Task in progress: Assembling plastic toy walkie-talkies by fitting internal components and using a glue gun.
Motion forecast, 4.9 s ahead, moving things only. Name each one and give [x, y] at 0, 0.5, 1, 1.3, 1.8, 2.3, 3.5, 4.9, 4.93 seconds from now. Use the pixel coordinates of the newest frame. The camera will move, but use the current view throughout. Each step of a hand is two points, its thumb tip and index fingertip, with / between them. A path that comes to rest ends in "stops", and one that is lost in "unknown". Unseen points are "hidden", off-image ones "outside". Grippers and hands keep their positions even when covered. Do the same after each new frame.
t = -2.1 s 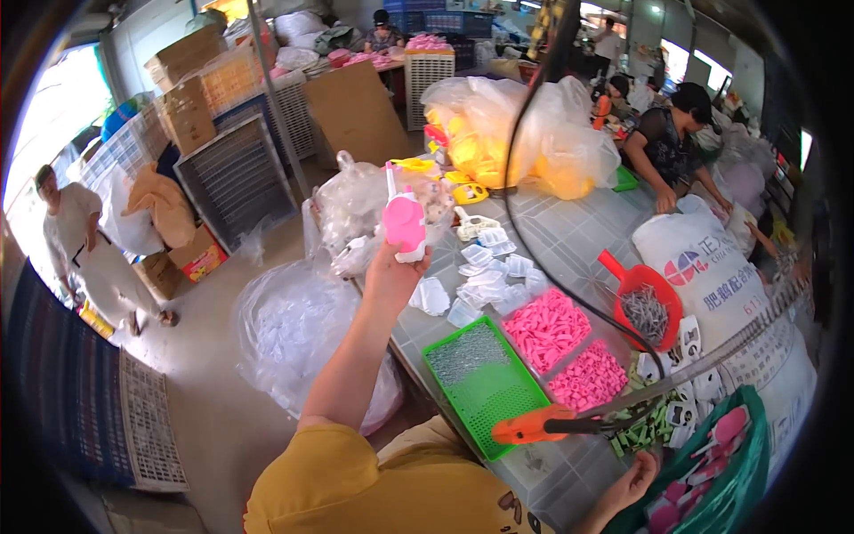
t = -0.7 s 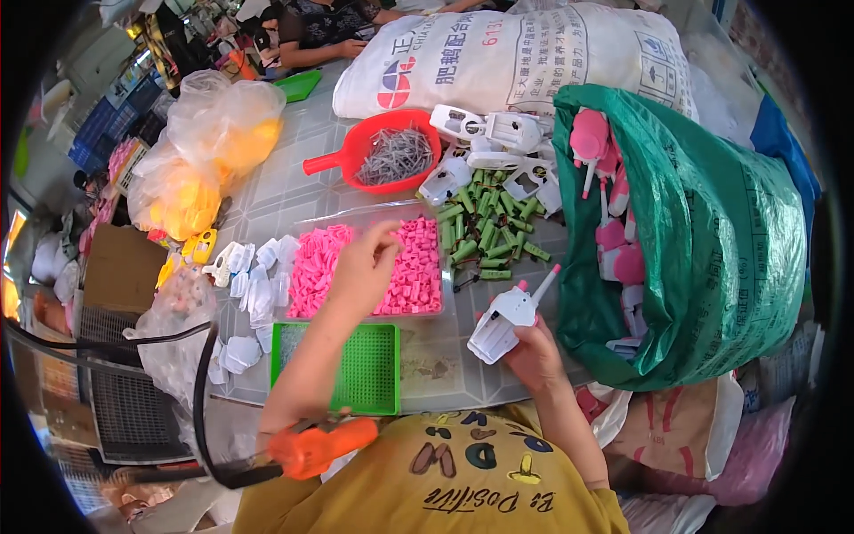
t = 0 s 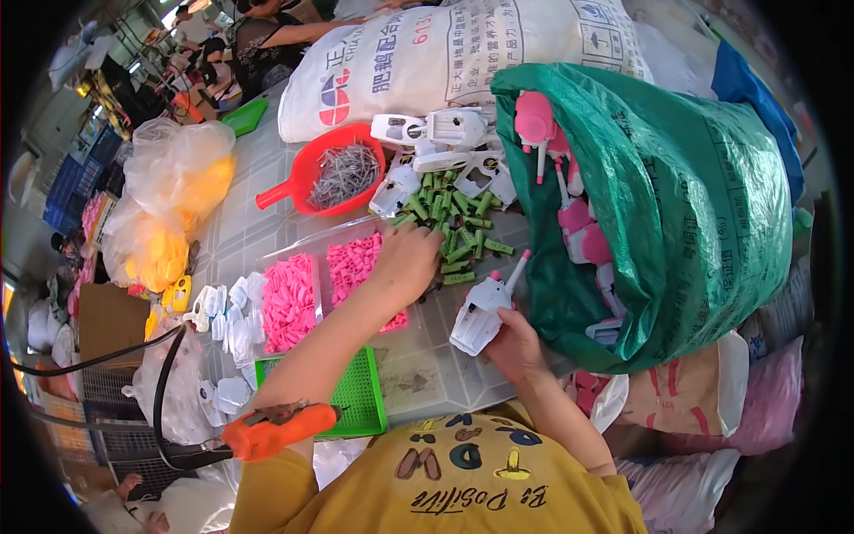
pink and white toy walkie-talkie: [482, 314] [485, 308] [485, 321] [477, 324] [468, 328] [475, 327] [479, 320] [482, 310] [483, 310]
left hand: [435, 254]/[435, 242] [435, 244]/[426, 225] [431, 317]/[431, 312] [436, 337]/[442, 319] [442, 350]/[449, 338] [429, 352]/[437, 328] [443, 337]/[438, 328] [447, 328]/[439, 326] [446, 329]/[438, 325]
right hand: [501, 307]/[485, 284] [491, 321]/[482, 285] [480, 322]/[478, 300] [471, 327]/[473, 300] [459, 329]/[464, 302] [467, 327]/[470, 300] [470, 321]/[483, 295] stops

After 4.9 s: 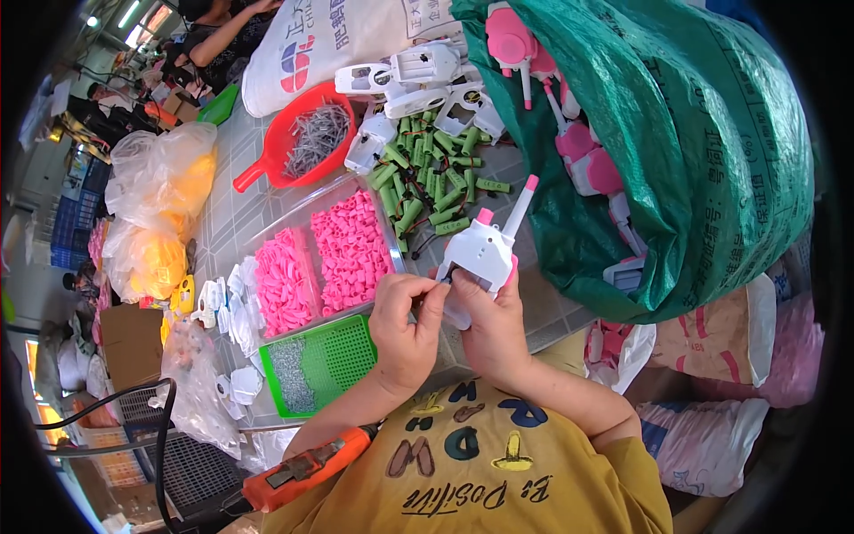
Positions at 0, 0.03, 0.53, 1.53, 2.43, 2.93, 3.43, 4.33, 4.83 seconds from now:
green battery with wire lead: hidden hidden [441, 300] [462, 286] [469, 304] [489, 299] [484, 290] [491, 280] [495, 281]
left hand: [439, 288]/[428, 286] [438, 288]/[428, 285] [443, 324]/[432, 280] [463, 300]/[453, 275] [469, 298]/[448, 272] [405, 267]/[383, 253] [345, 209]/[344, 192] [274, 228]/[272, 217] [244, 281]/[235, 272]
right hand: [459, 274]/[475, 242] [460, 274]/[475, 242] [495, 296]/[480, 230] [486, 308]/[467, 240] [482, 325]/[470, 238] [477, 292]/[473, 246] [481, 288]/[469, 243] [489, 275]/[479, 234] [490, 277]/[481, 234]

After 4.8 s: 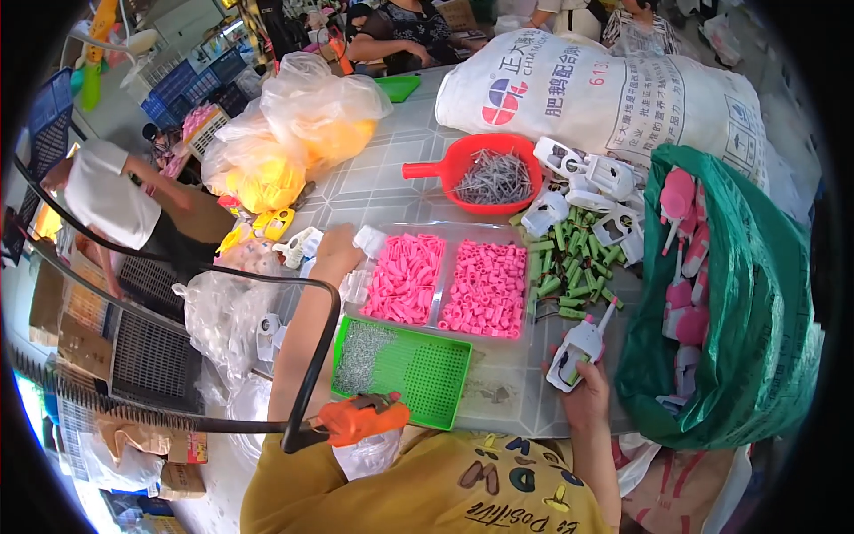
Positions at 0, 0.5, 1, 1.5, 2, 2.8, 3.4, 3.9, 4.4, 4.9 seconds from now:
pink and white toy walkie-talkie: [576, 354] [568, 329] [570, 325] [579, 335] [564, 371] [547, 373] [528, 375] stops
green battery with wire lead: [579, 370] [566, 347] hidden hidden hidden hidden hidden hidden hidden hidden
white plastic battery cover: hidden [495, 283] [555, 331] [557, 344] [550, 378] [530, 378] [515, 379] [514, 369] [518, 373] [522, 366]
orange corded electric screwdriver: [360, 419] [360, 419] [360, 419] [360, 419] [332, 387] [372, 343] [347, 366] [411, 372] [462, 343] [379, 395]
left hand: [356, 249]/[351, 235] [488, 308]/[484, 252] [543, 355]/[540, 318] [546, 371]/[554, 332] [370, 424]/[409, 368] [423, 340]/[413, 321] [429, 352]/[412, 330] [494, 371]/[494, 351] [520, 362]/[514, 348] [461, 403]/[503, 391]
right hand: [580, 365]/[586, 330] [581, 343]/[583, 299] [599, 325]/[573, 298] [574, 343]/[590, 316] [553, 378]/[591, 355] [547, 381]/[586, 368] [525, 404]/[523, 368] [513, 392]/[522, 365] [512, 393]/[524, 364] [525, 392]/[536, 357]

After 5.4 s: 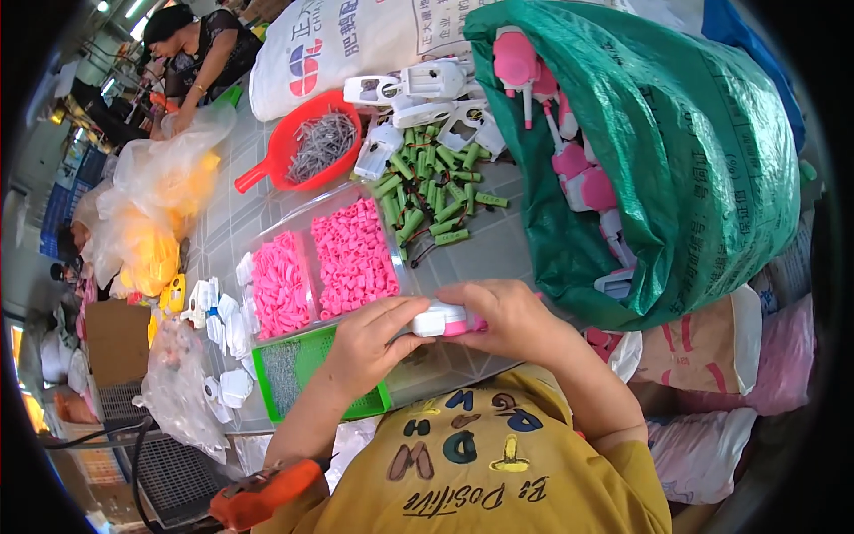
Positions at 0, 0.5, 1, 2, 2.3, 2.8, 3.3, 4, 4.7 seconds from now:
pink and white toy walkie-talkie: [448, 320] [470, 291] [603, 369] hidden hidden hidden hidden hidden hidden
pink and white toy walkie-talkie: [515, 60] [515, 60] [515, 60] [515, 60] [523, 75] [421, 295] [468, 280] [478, 268] [486, 255]
white plastic battery cover: [431, 312] [451, 294] hidden hidden hidden hidden hidden hidden hidden
left hand: [422, 339]/[423, 301] [435, 323]/[434, 290] [436, 344]/[449, 338] [456, 360]/[472, 350] [449, 358]/[464, 349] [374, 263]/[393, 253] [446, 298]/[439, 272] [378, 269]/[376, 252] [404, 243]/[407, 233]
right hand: [452, 337]/[448, 297] [488, 343]/[494, 322] [595, 387]/[598, 360] [521, 144]/[554, 106] [517, 108]/[538, 101] [502, 255]/[485, 234] [486, 272]/[472, 246] [480, 284]/[474, 243] [497, 277]/[486, 228]

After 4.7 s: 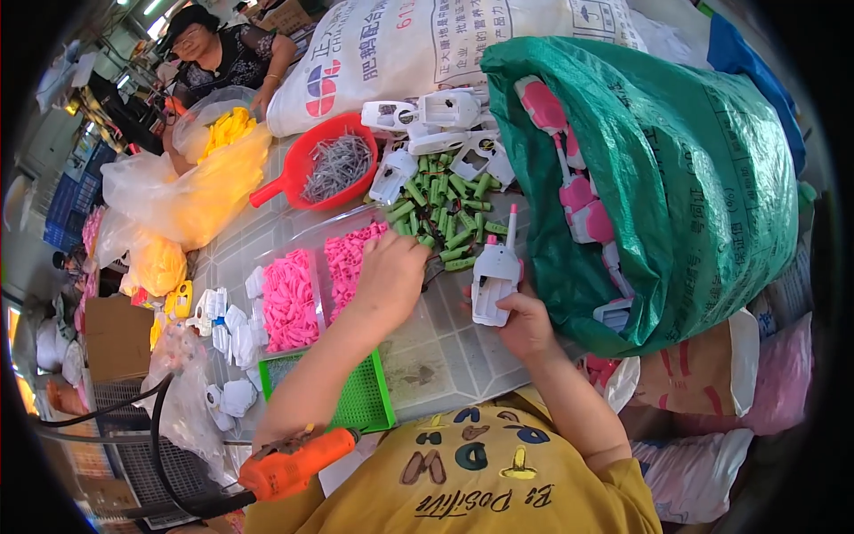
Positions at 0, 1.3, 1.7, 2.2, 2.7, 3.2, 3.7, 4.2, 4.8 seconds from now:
pink and white toy walkie-talkie: [495, 283] [479, 307] [465, 313] [456, 323] [454, 330] [452, 330] [457, 332] [458, 330] [460, 322]
green battery with wire lead: hidden [389, 258] [394, 265] [443, 289] [436, 292] [434, 291] [443, 293] [447, 293] [441, 314]
left hand: [416, 268]/[419, 258] [401, 298]/[399, 286] [408, 309]/[405, 297] [425, 318]/[424, 307] [427, 326]/[429, 314] [432, 330]/[432, 319] [433, 322]/[433, 312] [434, 325]/[433, 315] [428, 340]/[420, 335]
right hand: [504, 304]/[494, 256] [472, 308]/[471, 277] [460, 313]/[456, 289] [448, 321]/[444, 300] [443, 328]/[438, 309] [442, 334]/[438, 308] [445, 333]/[433, 317] [447, 331]/[437, 313] [450, 328]/[457, 304]

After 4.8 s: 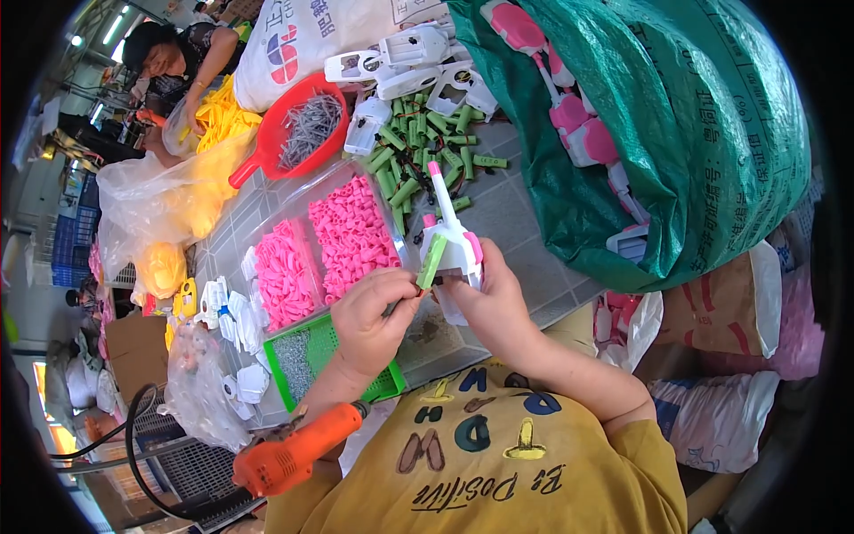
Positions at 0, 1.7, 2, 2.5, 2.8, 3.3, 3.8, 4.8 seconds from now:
pink and white toy walkie-talkie: [452, 268] [460, 273] [470, 303] [491, 294] [501, 276] [504, 269] [501, 273] [493, 283]
green battery with wire lead: [431, 262] [417, 317] hidden hidden hidden hidden hidden hidden
left hand: [421, 293]/[410, 289] [419, 285]/[416, 274] [438, 313]/[441, 300] [464, 311]/[466, 299] [476, 300]/[477, 288] [472, 302]/[478, 284] [474, 303]/[480, 290] [473, 322]/[484, 300]
right hand: [445, 276]/[450, 249] [455, 290]/[452, 246] [473, 311]/[467, 277] [502, 299]/[494, 260] [504, 319]/[508, 244] [511, 302]/[506, 235] [507, 306]/[502, 238] [499, 321]/[490, 246]

